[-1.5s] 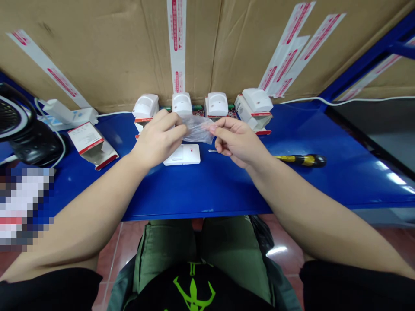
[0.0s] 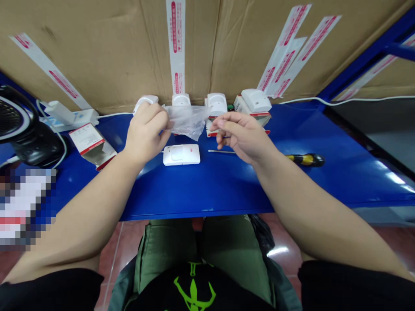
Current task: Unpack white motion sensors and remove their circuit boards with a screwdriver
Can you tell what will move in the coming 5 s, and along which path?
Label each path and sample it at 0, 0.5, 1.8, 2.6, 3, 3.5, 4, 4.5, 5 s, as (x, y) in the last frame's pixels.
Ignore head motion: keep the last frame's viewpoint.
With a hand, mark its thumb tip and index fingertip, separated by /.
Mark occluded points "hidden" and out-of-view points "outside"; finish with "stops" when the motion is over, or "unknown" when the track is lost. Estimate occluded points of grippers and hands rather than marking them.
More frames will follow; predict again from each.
clear plastic bag: (187, 121) (195, 136) (187, 148) (185, 151) (185, 153) (185, 150) (185, 149) (186, 147) (187, 167)
left hand: (167, 122)/(164, 132) (181, 138)/(176, 142) (189, 128)/(182, 137) (194, 132)/(176, 145) (196, 134)/(177, 147) (191, 133)/(176, 144) (190, 129)/(175, 141) (177, 128)/(181, 128) (193, 153)/(201, 152)
right hand: (207, 125)/(215, 126) (199, 127)/(186, 126) (196, 138)/(208, 142) (200, 130)/(208, 136) (197, 143)/(208, 139) (199, 131)/(207, 138) (198, 141)/(210, 139) (199, 135)/(206, 137) (197, 150)/(208, 141)

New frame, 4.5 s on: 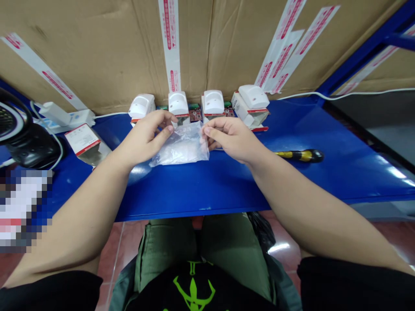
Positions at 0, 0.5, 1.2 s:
clear plastic bag: (182, 146) (183, 166) (204, 175)
left hand: (172, 127)/(177, 127) (188, 151)/(197, 151) (185, 149)/(164, 138)
right hand: (194, 134)/(201, 136) (192, 149)/(204, 139) (196, 145)/(202, 147)

